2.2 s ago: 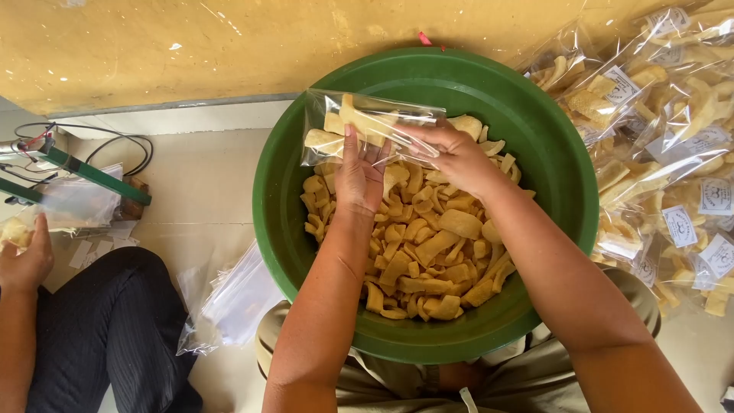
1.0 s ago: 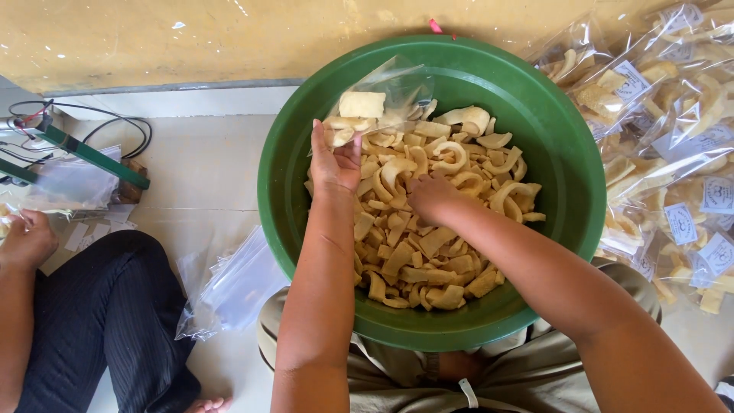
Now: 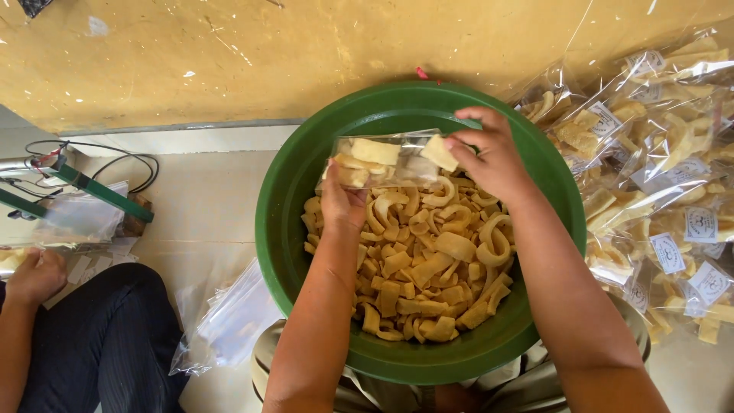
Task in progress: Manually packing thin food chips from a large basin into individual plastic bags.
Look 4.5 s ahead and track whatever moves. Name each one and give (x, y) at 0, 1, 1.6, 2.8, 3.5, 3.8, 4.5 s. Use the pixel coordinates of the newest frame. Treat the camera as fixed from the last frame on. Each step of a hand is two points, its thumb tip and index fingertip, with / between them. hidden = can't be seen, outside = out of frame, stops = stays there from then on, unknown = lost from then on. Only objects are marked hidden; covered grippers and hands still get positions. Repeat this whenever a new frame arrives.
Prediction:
clear plastic bag of chips: (382, 159) (400, 142) (169, 225) (234, 233) stops
clear plastic bag: hidden hidden hidden hidden (278, 124) (395, 143) (360, 135)
left hand: (328, 157)/(339, 161) (422, 169)/(375, 118) (156, 213)/(148, 206) (259, 296)/(258, 296) (269, 173)/(275, 168) (364, 135)/(386, 130) (399, 154)/(380, 145)
right hand: (449, 143)/(449, 146) (394, 117)/(419, 125) (487, 197)/(479, 191) (499, 195)/(492, 188) (458, 121)/(451, 102) (435, 124)/(437, 102) (433, 195)/(435, 197)

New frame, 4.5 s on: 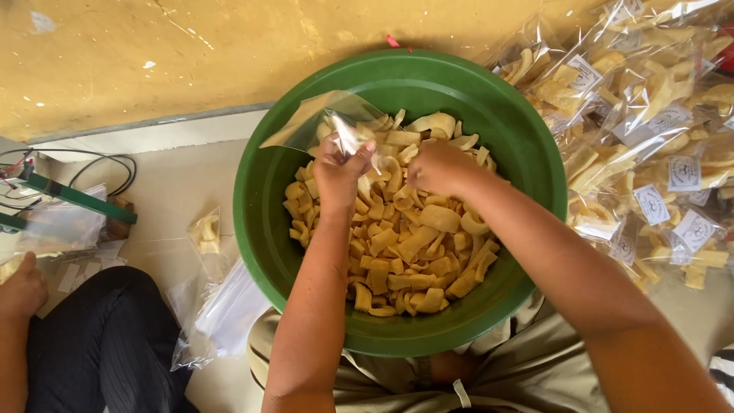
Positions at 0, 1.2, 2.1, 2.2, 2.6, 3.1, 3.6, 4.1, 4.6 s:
clear plastic bag: (327, 126) (375, 153) (361, 137) (358, 134) (341, 114) (323, 127) (329, 130) (321, 139) (315, 146)
left hand: (370, 143)/(350, 135) (340, 133)/(331, 132) (372, 145)/(362, 138) (380, 148)/(372, 139) (309, 135)/(336, 121) (328, 138)/(330, 122) (327, 138)/(345, 124) (331, 142)/(321, 135) (317, 144)/(311, 143)
right hand: (412, 181)/(414, 183) (416, 149)/(409, 126) (415, 134)/(397, 133) (405, 118)/(391, 131) (387, 140)/(367, 136) (371, 137)/(354, 133) (360, 168)/(358, 152) (381, 171)/(371, 163) (481, 178)/(489, 177)

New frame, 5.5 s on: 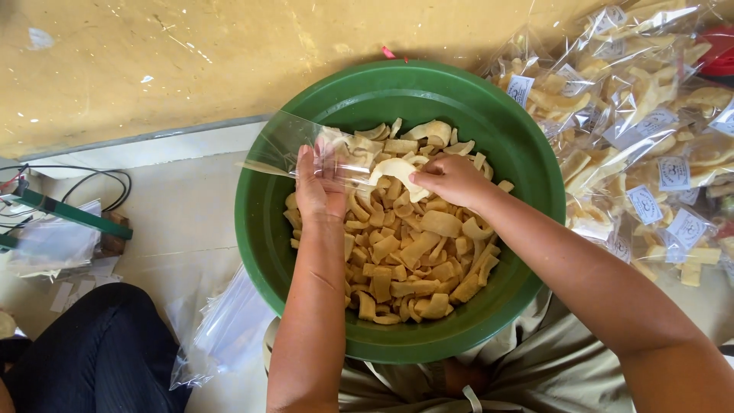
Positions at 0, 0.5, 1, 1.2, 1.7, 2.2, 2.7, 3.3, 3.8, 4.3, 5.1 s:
clear plastic bag: (307, 155) (307, 145) (313, 136) (331, 117) (321, 127) (318, 133) (324, 131) (336, 131) (337, 143) (338, 143) (327, 155)
curved C-shaped chip: (398, 173) (403, 147) (385, 166) (382, 172) (368, 164) (366, 157) (363, 147) (352, 140) (336, 153) (327, 143) (299, 161)
left hand: (306, 150)/(302, 146) (316, 144)/(299, 136) (336, 141)/(313, 139) (357, 142)/(342, 135) (339, 144)/(328, 141) (337, 140)/(316, 139) (316, 140)/(328, 142) (370, 144)/(372, 145) (318, 142)/(317, 149) (338, 143)/(324, 147) (304, 145)/(306, 148)
right hand: (415, 179)/(425, 190) (422, 158)/(433, 166) (401, 175)/(409, 185) (392, 177)/(403, 184) (382, 177)/(377, 170) (374, 181)/(378, 163) (381, 176)/(381, 135) (390, 161)/(387, 146) (395, 180)/(366, 158) (401, 185)/(358, 157) (400, 163)/(386, 154)

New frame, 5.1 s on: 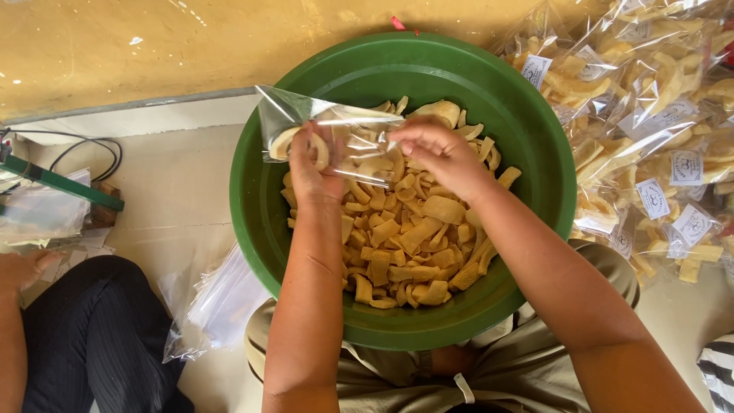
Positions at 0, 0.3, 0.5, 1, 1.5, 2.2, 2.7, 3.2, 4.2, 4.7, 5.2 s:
clear plastic bag: (329, 135) (318, 137) (316, 134) (315, 134) (319, 134) (322, 135) (323, 138) (341, 129) (362, 128) (287, 125) (300, 132)
curved C-shaped chip: (298, 141) (288, 145) (286, 142) (283, 141) (288, 141) (290, 143) (292, 146) (305, 134) (326, 131) (267, 140) (274, 141)
long flat chip: hidden hidden hidden hidden hidden hidden (431, 140) (355, 121) (347, 113) (273, 119) (281, 118)
left hand: (305, 124)/(308, 127) (297, 126)/(295, 126) (295, 123)/(290, 133) (292, 121)/(290, 126) (297, 123)/(292, 134) (298, 124)/(297, 131) (289, 127)/(300, 133) (319, 123)/(312, 129) (316, 125)/(329, 131) (232, 144)/(267, 132) (240, 137)/(272, 139)
right hand: (407, 145)/(392, 135) (417, 203)/(420, 198) (426, 179)/(429, 182) (416, 223)/(415, 223) (449, 161)/(451, 144) (424, 224)/(422, 218) (476, 149)/(480, 142) (393, 146)/(400, 136) (403, 146)/(389, 124) (428, 128)/(424, 112) (404, 227)/(397, 216)

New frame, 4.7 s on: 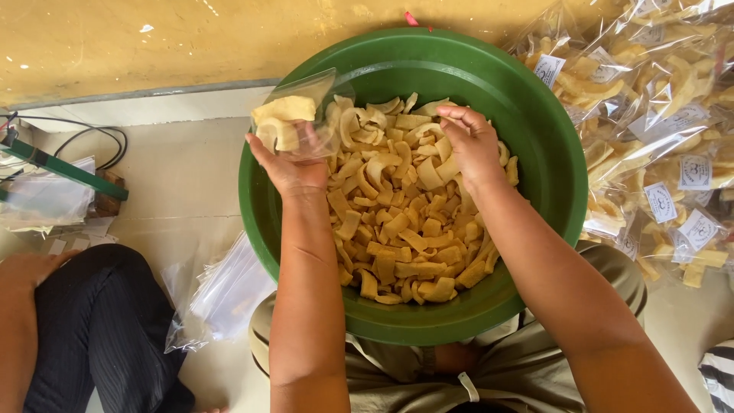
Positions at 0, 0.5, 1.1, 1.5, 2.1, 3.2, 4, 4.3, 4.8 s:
clear plastic bag: (298, 117) (311, 124) (313, 123) (319, 125) (348, 122) (338, 116) (339, 119) (337, 119) (371, 121)
curved C-shaped chip: (278, 131) (284, 132) (289, 130) (288, 132) (316, 124) (305, 133) (299, 135) (300, 129) (337, 127)
long flat chip: (284, 110) (292, 110) (297, 108) (298, 112) (335, 106) (311, 111) (309, 108) (307, 106) (349, 102)
short rectangular chip: hidden hidden hidden hidden (407, 131) (330, 113) (332, 113) (334, 111) (378, 122)
left hand: (242, 134)/(277, 123) (252, 126)/(282, 130) (258, 125)/(286, 135) (261, 124)/(285, 136) (304, 114)/(315, 119) (291, 125)/(309, 134) (290, 121)/(310, 132) (292, 119)/(308, 129) (342, 120)/(336, 128)
right hand: (440, 123)/(437, 107) (410, 223)/(403, 212) (411, 231)/(420, 199) (424, 182)/(430, 177) (425, 144)/(429, 138) (422, 169)/(417, 167) (425, 201)/(429, 192) (430, 139)/(437, 132) (431, 131)/(436, 133)

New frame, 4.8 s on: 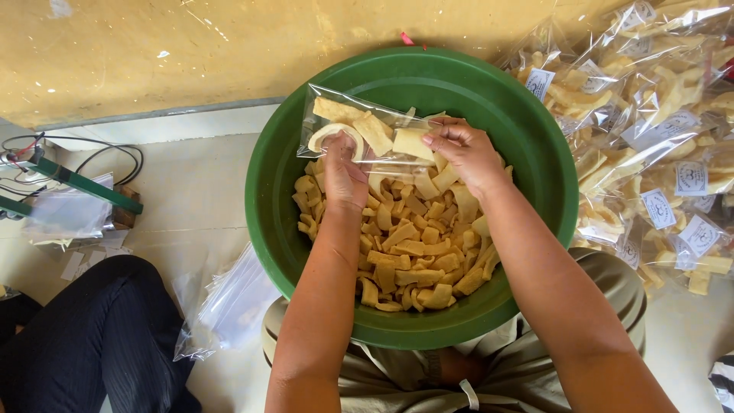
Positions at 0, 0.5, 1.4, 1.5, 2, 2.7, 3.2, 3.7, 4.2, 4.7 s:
clear plastic bag: (367, 132) (381, 134) (383, 136) (382, 137) (380, 136) (382, 133) (381, 110) (420, 128) (430, 137) (421, 150)
curved C-shaped chip: (335, 138) (347, 140) (344, 140) (344, 141) (343, 141) (347, 139) (375, 160) (408, 183) (404, 193) (406, 197)
long flat chip: (346, 115) (359, 116) (355, 116) (354, 118) (350, 117) (358, 115) (396, 137) (440, 163) (441, 174) (441, 178)
wide flat chip: (414, 143) (410, 134) (402, 129) (402, 131) (397, 125) (396, 112) hidden hidden hidden hidden
left hand: (339, 132)/(334, 139) (357, 135)/(349, 143) (361, 133)/(360, 138) (361, 133)/(362, 136) (360, 130)/(361, 139) (348, 133)/(364, 138) (420, 153)/(370, 101) (421, 172)/(417, 134) (420, 182)/(419, 139) (422, 185)/(424, 135)
right hand: (422, 141)/(428, 143) (419, 140)/(420, 142) (410, 143)/(416, 138) (409, 144)/(415, 140) (408, 156)/(409, 150) (416, 132)/(418, 118) (381, 77)/(385, 89) (445, 99)/(442, 91) (446, 124)/(447, 107) (458, 96)/(445, 109)

